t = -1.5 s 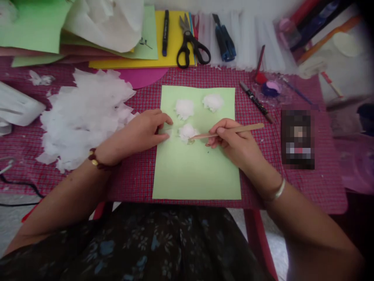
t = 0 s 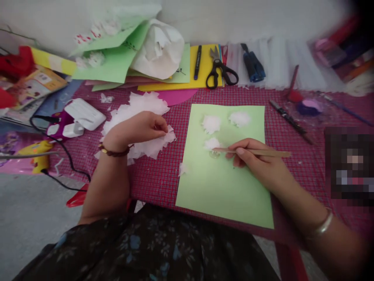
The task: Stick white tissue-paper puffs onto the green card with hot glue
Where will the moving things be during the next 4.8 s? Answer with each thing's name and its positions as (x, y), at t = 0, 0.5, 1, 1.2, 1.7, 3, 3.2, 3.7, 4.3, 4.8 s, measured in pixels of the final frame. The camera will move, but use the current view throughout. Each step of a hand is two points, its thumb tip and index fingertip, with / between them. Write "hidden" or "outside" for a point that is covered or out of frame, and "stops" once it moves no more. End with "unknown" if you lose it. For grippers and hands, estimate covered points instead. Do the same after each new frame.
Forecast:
wooden stick: (251, 152) (264, 146) (249, 148) (252, 148) (255, 160) (260, 147) (257, 148) (257, 147) (270, 143) (258, 151)
white tissue-paper piece: (169, 129) (173, 132) (210, 152) (214, 153) (216, 148) hidden hidden hidden hidden hidden
white tissue-paper piece: hidden hidden hidden hidden hidden hidden hidden (165, 133) (184, 140) (211, 129)
left hand: (167, 134)/(167, 136) (172, 135)/(165, 137) (208, 152)/(207, 154) (212, 154)/(212, 155) (212, 150)/(213, 148) (166, 105)/(164, 108) (165, 132)/(164, 134) (162, 138)/(166, 133) (184, 139)/(182, 139) (209, 130)/(208, 129)
right hand: (235, 148)/(232, 152) (247, 141)/(244, 148) (235, 146)/(234, 150) (237, 144)/(235, 149) (239, 155)/(233, 162) (251, 140)/(244, 151) (247, 142)/(240, 152) (244, 142)/(238, 152) (262, 135)/(252, 144) (246, 145)/(241, 152)

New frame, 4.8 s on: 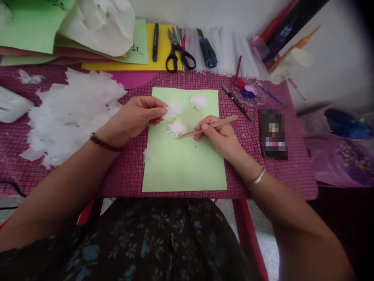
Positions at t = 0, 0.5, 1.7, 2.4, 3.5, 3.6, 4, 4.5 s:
wooden stick: (210, 126) (210, 125) (219, 122) (207, 140) (217, 124) (219, 124) (214, 126) (216, 126)
white tissue-paper piece: (170, 112) (169, 124) (180, 132) (177, 129) hidden hidden hidden hidden
white tissue-paper piece: hidden hidden hidden hidden hidden hidden (114, 117) (142, 117)
left hand: (168, 112)/(167, 111) (167, 124)/(163, 122) (177, 133)/(171, 136) (172, 122)/(168, 127) (120, 128)/(118, 133) (119, 124)/(118, 132) (116, 117)/(111, 124) (147, 120)/(143, 123)
right hand: (200, 123)/(198, 130) (199, 119)/(198, 128) (209, 116)/(205, 125) (197, 139)/(189, 142) (210, 125)/(204, 127) (209, 123)/(204, 129) stops

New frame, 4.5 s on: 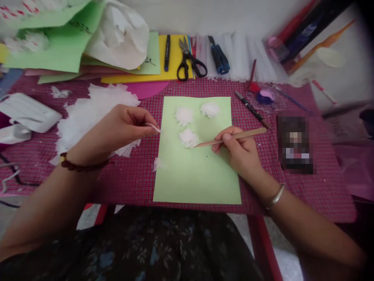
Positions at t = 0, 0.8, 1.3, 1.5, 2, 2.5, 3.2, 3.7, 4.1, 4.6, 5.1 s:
wooden stick: (231, 137) (222, 140) (228, 140) (229, 144) (219, 157) (207, 160) (234, 139) (224, 136) (227, 134) (240, 139) (223, 153)
white tissue-paper piece: (157, 129) (180, 137) (189, 141) (190, 143) (189, 142) hidden hidden hidden hidden hidden hidden
white tissue-paper piece: hidden hidden hidden hidden hidden (177, 135) (172, 128) (172, 133) (193, 148) (195, 140) hidden
left hand: (161, 132)/(157, 133) (176, 137)/(172, 137) (185, 143)/(179, 148) (185, 143)/(181, 147) (184, 138)/(182, 140) (171, 134)/(175, 135) (170, 127)/(167, 131) (176, 134)/(173, 132) (191, 153)/(196, 154) (191, 144)/(195, 139) (171, 115)/(168, 113)
right hand: (224, 132)/(219, 141) (212, 138)/(208, 142) (219, 136)/(214, 142) (219, 140)/(213, 146) (207, 155)/(200, 157) (206, 166)/(198, 167) (223, 135)/(218, 144) (214, 132)/(210, 139) (219, 129)/(214, 136) (228, 135)/(220, 143) (211, 150)/(204, 153)

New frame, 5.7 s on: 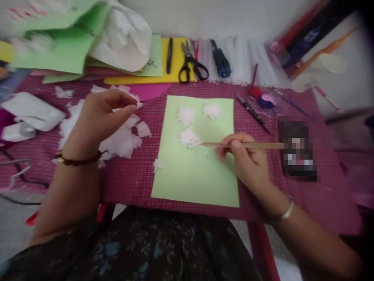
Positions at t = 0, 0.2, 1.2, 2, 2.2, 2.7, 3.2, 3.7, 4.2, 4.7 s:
wooden stick: (242, 145) (233, 142) (230, 143) (222, 149) (218, 146) (231, 141) (228, 141) (233, 141) (222, 144) (227, 140)
white tissue-paper piece: hidden hidden (147, 133) (162, 131) (170, 139) (168, 134) (168, 136) (170, 137) (175, 144) (189, 142)
left hand: (139, 110)/(140, 110) (126, 124)/(126, 127) (138, 137)/(145, 139) (161, 136)/(157, 130) (170, 143)/(170, 140) (172, 137)/(167, 142) (172, 139)/(169, 142) (171, 139)/(174, 141) (175, 145)/(172, 145) (184, 144)/(183, 145)
right hand: (232, 142)/(224, 149) (225, 137)/(219, 145) (221, 139)/(216, 146) (210, 148)/(205, 151) (210, 144)/(205, 146) (226, 133)/(220, 141) (219, 137)/(213, 143) (228, 134)/(222, 143) (212, 141)/(208, 144) (220, 137)/(213, 140)

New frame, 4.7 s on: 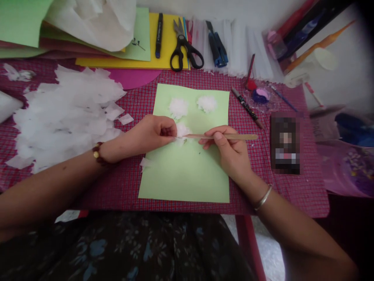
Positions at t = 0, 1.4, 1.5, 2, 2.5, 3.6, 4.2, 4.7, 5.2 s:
white tissue-paper piece: (126, 119) (126, 119) (127, 118) (131, 117) (201, 148) (152, 103) (158, 124) (186, 139) (186, 137)
left hand: (175, 140)/(173, 141) (147, 142)/(150, 142) (133, 133)/(134, 132) (131, 118)/(128, 123) (206, 152)/(199, 152) (152, 104)/(146, 103) (159, 121)/(157, 122) (182, 142)/(181, 144) (184, 138)/(180, 140)
right hand: (214, 133)/(207, 136) (217, 140)/(208, 143) (215, 139)/(207, 142) (218, 137)/(209, 137) (202, 151)/(209, 144) (221, 127)/(207, 136) (207, 130)/(200, 134) (211, 127)/(203, 133) (214, 137)/(206, 144)

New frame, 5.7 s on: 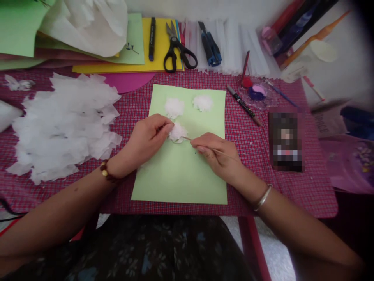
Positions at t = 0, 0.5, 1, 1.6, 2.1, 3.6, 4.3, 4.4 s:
wooden stick: (210, 148) (227, 131) (222, 132) (220, 134) (216, 143) (211, 146) (193, 160) (197, 165)
white tissue-paper piece: hidden hidden hidden (109, 108) (135, 107) (177, 139) stops
left hand: (171, 126)/(173, 132) (153, 115)/(155, 120) (108, 123)/(106, 118) (107, 109)/(104, 117) (136, 110)/(131, 114) (172, 139)/(170, 141) (171, 133)/(168, 131) (173, 139)/(171, 133)
right hand: (198, 148)/(188, 148) (224, 122)/(213, 131) (212, 129)/(204, 135) (214, 129)/(204, 136) (206, 140)/(199, 144) (200, 144)/(193, 146) (190, 161)/(181, 160) (190, 161)/(181, 159)

